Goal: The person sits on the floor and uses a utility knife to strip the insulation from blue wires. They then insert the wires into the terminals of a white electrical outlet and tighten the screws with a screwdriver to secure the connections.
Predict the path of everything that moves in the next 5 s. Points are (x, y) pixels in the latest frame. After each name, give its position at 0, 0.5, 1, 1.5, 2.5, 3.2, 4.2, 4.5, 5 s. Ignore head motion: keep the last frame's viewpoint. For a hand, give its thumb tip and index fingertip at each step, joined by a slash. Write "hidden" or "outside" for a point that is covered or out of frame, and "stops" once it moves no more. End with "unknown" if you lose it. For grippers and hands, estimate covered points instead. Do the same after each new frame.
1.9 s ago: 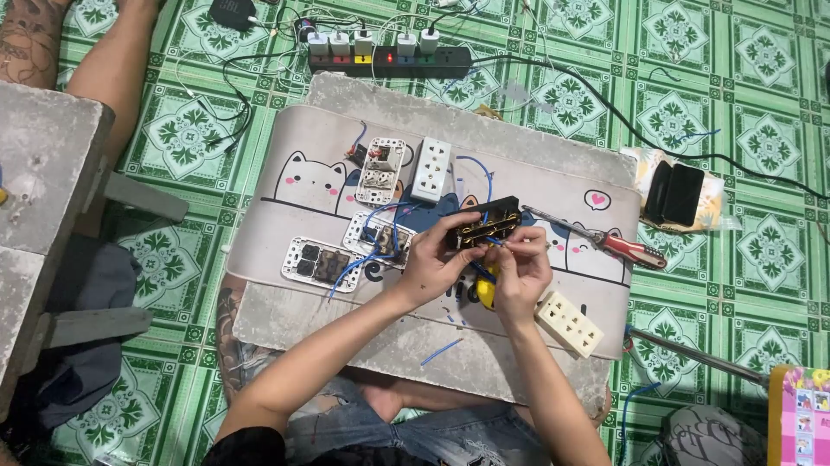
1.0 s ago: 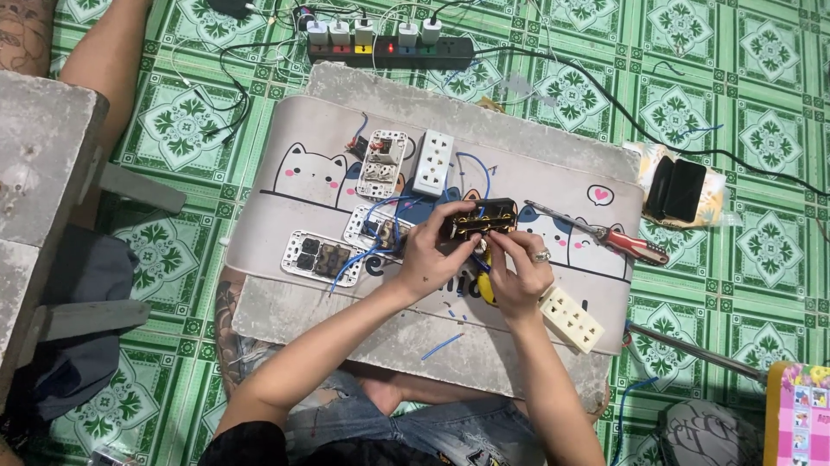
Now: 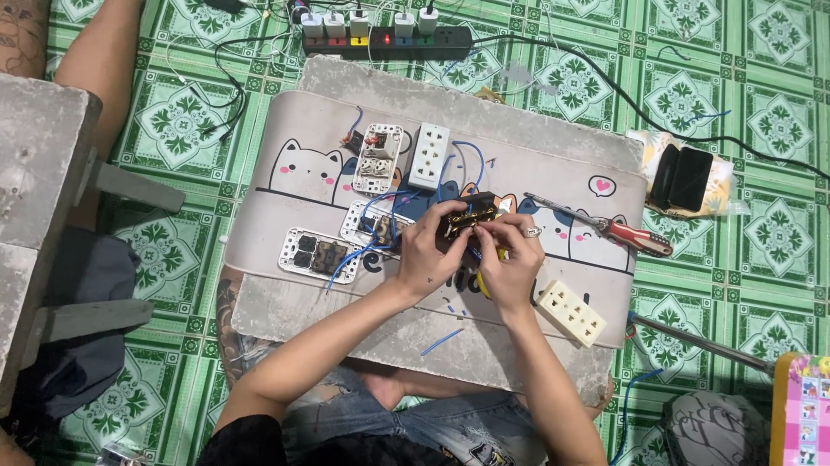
blue wire: (481, 168) (481, 175) (484, 173) (483, 174) (483, 183) (491, 182) (487, 182) (490, 184) (483, 167)
left hand: (468, 226)/(465, 203) (467, 233)/(467, 210) (468, 232)/(468, 199) (467, 230)/(468, 198) (462, 242)/(484, 219) (463, 235)/(470, 196) (462, 238)/(476, 206) (470, 237)/(479, 206) (457, 220)/(448, 187)
right hand: (480, 225)/(480, 223) (479, 233)/(482, 206) (484, 231)/(482, 224) (480, 232)/(483, 230) (476, 247)/(489, 208) (475, 243)/(489, 211) (475, 245)/(490, 221) (475, 246)/(495, 221) (578, 236)/(580, 211)

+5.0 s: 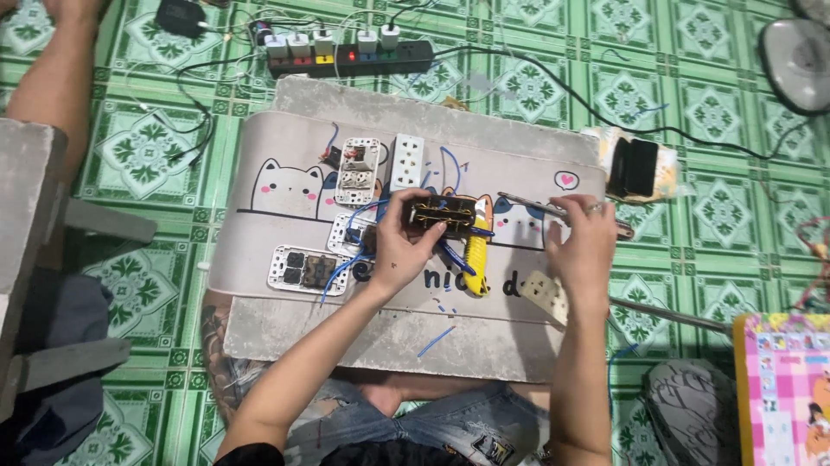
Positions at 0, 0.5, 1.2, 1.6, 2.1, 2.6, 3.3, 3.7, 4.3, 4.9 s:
red-handled screwdriver: (568, 216) (566, 223) (473, 299) (472, 297) (472, 298) (472, 298) (475, 297) (477, 293) (479, 303) (477, 301)
blue wire: (458, 171) (452, 172) (446, 171) (445, 170) (446, 172) (448, 174) (441, 172) stops
left hand: (438, 224)/(427, 193) (434, 217)/(415, 191) (440, 230)/(417, 206) (441, 231)/(418, 208) (441, 232)/(418, 209) (443, 234)/(419, 210) stops
right hand: (552, 228)/(551, 204) (570, 235)/(573, 221) (473, 330)/(473, 299) (470, 327)/(472, 295) (471, 326)/(475, 295) (471, 327)/(474, 297) (478, 322)/(479, 292) (487, 314)/(479, 290) (476, 327)/(476, 293) (469, 322)/(482, 289)

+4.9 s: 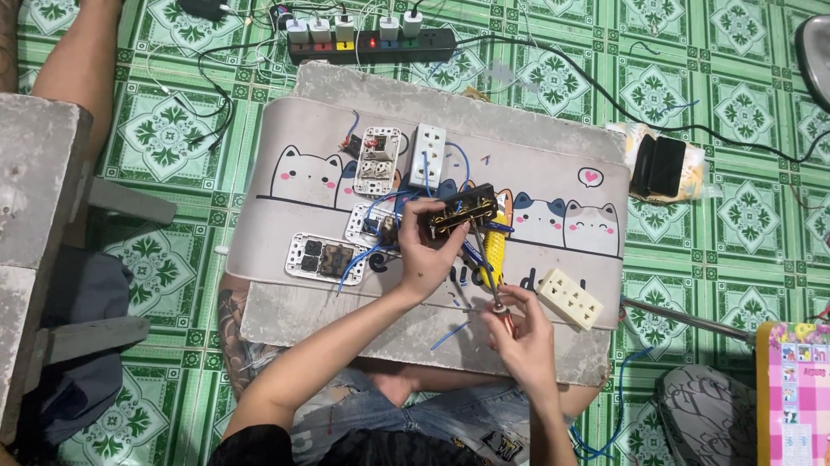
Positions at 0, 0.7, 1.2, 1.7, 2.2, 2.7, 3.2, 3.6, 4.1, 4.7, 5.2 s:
red-handled screwdriver: (495, 298) (500, 282) (495, 277) (488, 271) (488, 267) (489, 269) (496, 275) (497, 277) (502, 279) (500, 279) (496, 267)
blue wire: (467, 164) (457, 159) (452, 154) (450, 151) (449, 152) (448, 151) (449, 154) (452, 147) (457, 150) (458, 151) (463, 155)
left hand: (464, 228)/(440, 207) (458, 221)/(433, 213) (455, 222)/(427, 215) (455, 222)/(426, 215) (455, 224)/(428, 218) (454, 223)/(428, 217) (454, 221)/(429, 215) (454, 222)/(426, 215) (457, 227)/(430, 219) (450, 219)/(431, 217) (451, 217)/(430, 212)
right hand: (484, 318)/(499, 286) (495, 282)/(492, 282) (489, 273)/(487, 273) (487, 269)/(484, 267) (483, 262)/(487, 260) (475, 258)/(486, 255) (484, 256)/(481, 253) (477, 250)/(481, 249) (480, 247)/(478, 246) stops

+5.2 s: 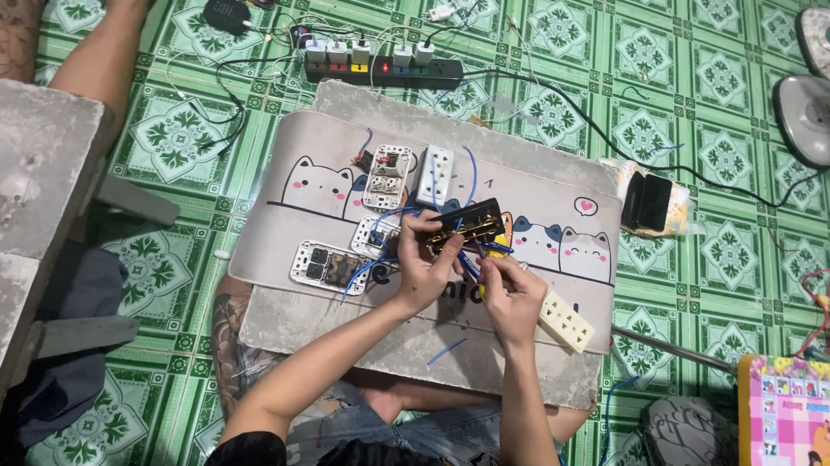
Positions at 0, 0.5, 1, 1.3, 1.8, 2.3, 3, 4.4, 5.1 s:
red-handled screwdriver: (499, 285) (505, 292) (505, 289) (503, 285) (506, 291) (505, 290) (502, 287) (505, 293) (583, 251)
right hand: (482, 260)/(479, 261) (484, 255)/(482, 254) (479, 255)/(477, 250) (484, 262)/(478, 261) (478, 262)/(472, 261) (480, 258)/(478, 255) (480, 253)/(470, 255) (483, 262)/(469, 265) (539, 203)/(535, 199)

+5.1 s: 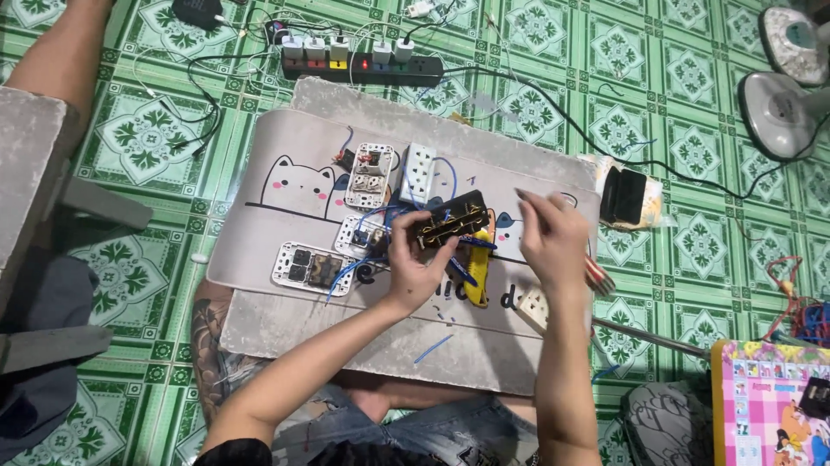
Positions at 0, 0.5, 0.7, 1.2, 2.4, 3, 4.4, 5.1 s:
black outlet with brass terminals: (451, 221) (466, 229) (464, 239) (463, 246) (422, 197) (432, 199) (470, 240) (459, 218)
red-handled screwdriver: (569, 246) (549, 242) stops
blue wire: (454, 177) (494, 186) (501, 207) (484, 245) (477, 229) (486, 217) (529, 221) (509, 225)
left hand: (460, 239)/(430, 217) (461, 243)/(434, 200) (457, 246)/(434, 199) (456, 247)/(452, 201) (404, 196)/(388, 166) (410, 197)/(403, 175) (475, 268)/(467, 206) (471, 246)/(454, 201)
right hand: (523, 200)/(519, 195) (534, 197)/(524, 185) (517, 216)/(493, 197) (469, 245)/(481, 221) (474, 239)/(479, 241) (493, 225)/(502, 224) (557, 217)/(552, 207) (527, 223)/(535, 205)

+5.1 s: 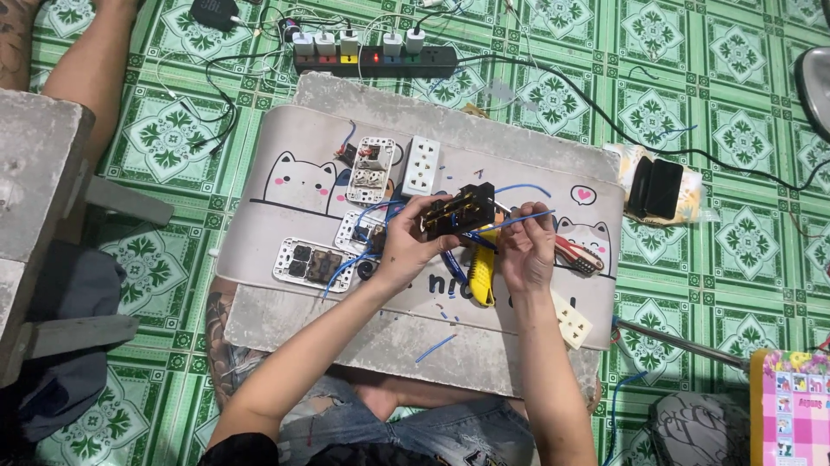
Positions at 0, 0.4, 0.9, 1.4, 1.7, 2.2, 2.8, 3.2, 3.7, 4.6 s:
black outlet with brass terminals: (456, 214) (472, 242) (471, 238) (451, 226) (448, 229) (461, 226) (462, 232) (465, 232) (463, 226) (484, 231)
blue wire: (512, 221) (522, 213) (534, 213) (513, 224) (512, 238) (474, 257) (477, 242) (477, 232) (479, 224) hidden
left hand: (467, 242)/(452, 197) (474, 256)/(461, 221) (473, 252)/(463, 212) (469, 247)/(455, 194) (455, 233)/(449, 182) (459, 238)/(464, 191) (469, 250)/(475, 209) (470, 250)/(476, 212) (469, 244)/(472, 206) (477, 247)/(468, 217)
right hand: (531, 220)/(539, 201) (509, 225)/(506, 208) (519, 223)/(513, 208) (522, 220)/(519, 210) (536, 229)/(528, 223) (479, 229)/(483, 223) (476, 232)/(481, 216) (474, 235)/(483, 214) (473, 240)/(494, 218) (518, 238)/(530, 243)

